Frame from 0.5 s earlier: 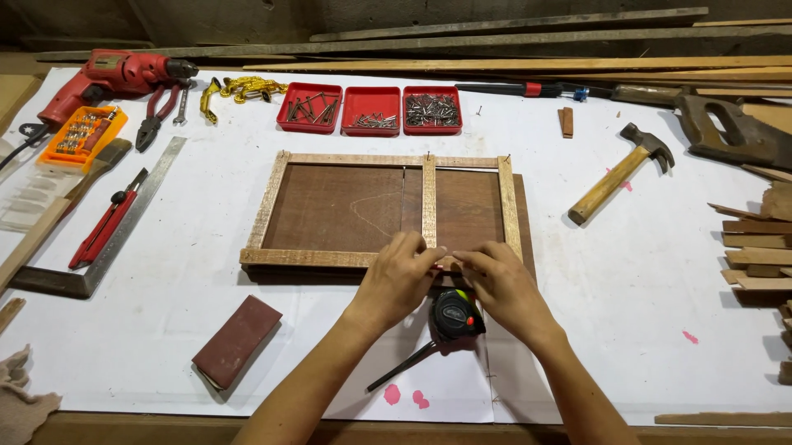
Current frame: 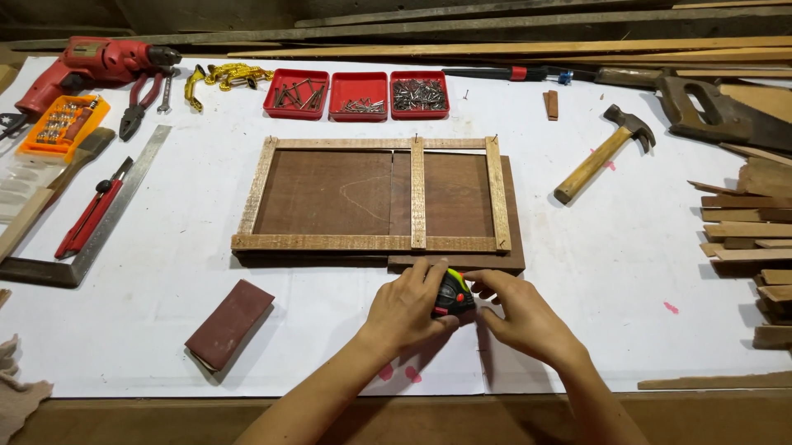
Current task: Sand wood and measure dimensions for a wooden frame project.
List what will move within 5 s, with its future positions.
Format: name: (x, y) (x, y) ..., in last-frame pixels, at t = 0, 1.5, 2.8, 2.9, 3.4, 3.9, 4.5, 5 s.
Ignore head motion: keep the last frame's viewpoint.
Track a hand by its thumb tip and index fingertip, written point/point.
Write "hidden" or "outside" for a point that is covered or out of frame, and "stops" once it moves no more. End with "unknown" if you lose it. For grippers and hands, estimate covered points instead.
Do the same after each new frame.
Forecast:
black and yellow-green tape measure: (450, 295) (471, 208) (477, 220) (478, 221) (458, 223) (433, 226) (431, 227) (421, 225)
left hand: (454, 331)/(441, 265) (485, 239)/(481, 184) (484, 235)/(499, 208) (478, 234)/(498, 208) (470, 236)/(476, 210) (430, 236)/(452, 210) (419, 240)/(450, 213) (413, 236)/(437, 209)
right hand: (480, 311)/(468, 278) (520, 200)/(516, 183) (518, 238)/(515, 233) (510, 233)/(515, 241) (493, 233)/(508, 241) (476, 240)/(513, 249) (481, 237)/(474, 230) (468, 256)/(450, 223)

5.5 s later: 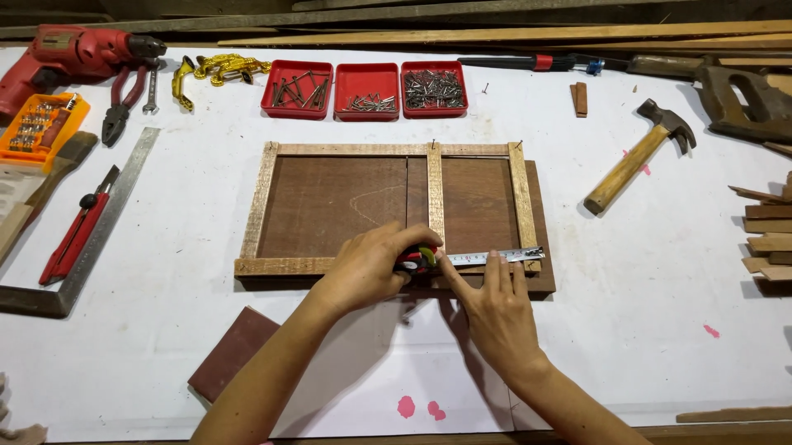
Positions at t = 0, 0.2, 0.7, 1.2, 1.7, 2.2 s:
black and yellow-green tape measure: (416, 260) (413, 259) (413, 261) (413, 261) (417, 272) (417, 276)
red pencil: hidden hidden hidden (388, 194) (406, 226) (408, 231)
left hand: (411, 276)/(434, 245) (410, 276)/(431, 244) (413, 285)/(422, 247) (412, 177)/(424, 204) (432, 233)/(421, 235) (427, 246)/(419, 242)

